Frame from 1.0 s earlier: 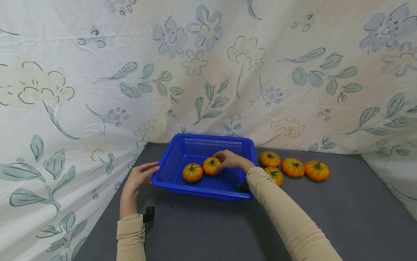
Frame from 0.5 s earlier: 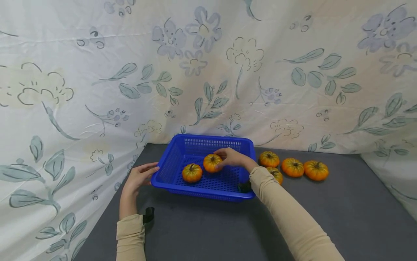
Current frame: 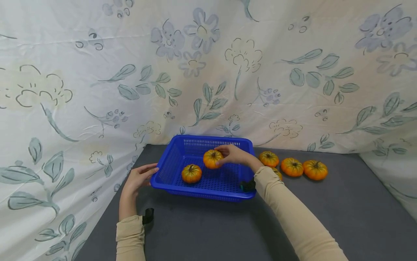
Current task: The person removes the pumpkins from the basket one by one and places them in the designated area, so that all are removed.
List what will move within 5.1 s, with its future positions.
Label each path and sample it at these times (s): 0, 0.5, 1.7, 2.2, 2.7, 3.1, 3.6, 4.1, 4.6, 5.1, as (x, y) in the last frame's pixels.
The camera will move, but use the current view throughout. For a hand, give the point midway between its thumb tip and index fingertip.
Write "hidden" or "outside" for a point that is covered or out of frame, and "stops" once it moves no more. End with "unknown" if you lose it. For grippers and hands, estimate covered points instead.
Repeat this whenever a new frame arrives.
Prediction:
small orange pumpkin: (213, 159) (217, 155) (249, 152) (263, 155) (276, 162) (287, 166) (294, 169) (298, 172) (296, 179) (295, 180)
right hand: (216, 156) (221, 153) (253, 149) (268, 152) (283, 159) (294, 163) (303, 167) (306, 169) (303, 176) (302, 177)

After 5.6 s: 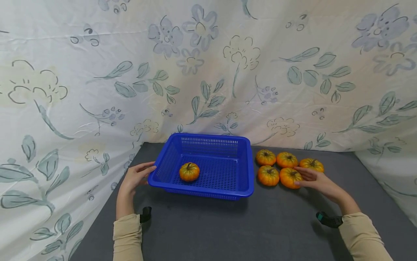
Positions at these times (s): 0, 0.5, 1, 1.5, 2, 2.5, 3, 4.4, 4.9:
right hand: (297, 175) (296, 168) (286, 160) (272, 156) (257, 150) (243, 148) unknown

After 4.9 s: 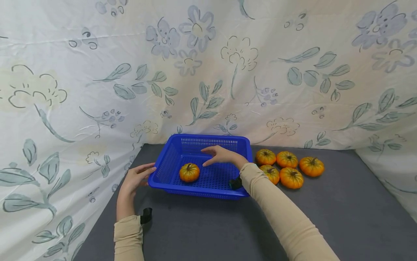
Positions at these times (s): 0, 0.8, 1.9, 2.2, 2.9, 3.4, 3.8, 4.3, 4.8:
small orange pumpkin: (190, 173) (190, 173) (190, 174) (190, 174) (190, 171) (198, 161) (212, 154) (234, 149) (263, 151)
right hand: (203, 158) (194, 168) (192, 170) (192, 171) (192, 168) (201, 158) (215, 151) (238, 147) (268, 148)

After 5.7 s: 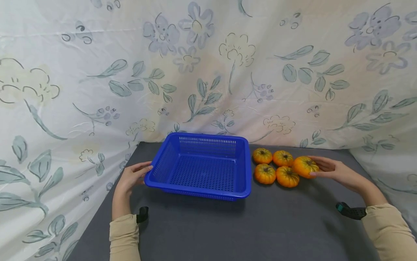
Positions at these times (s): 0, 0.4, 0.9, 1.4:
small orange pumpkin: (306, 167) (313, 176) (316, 179) (312, 181)
right hand: (313, 165) (321, 173) (323, 176) (318, 179)

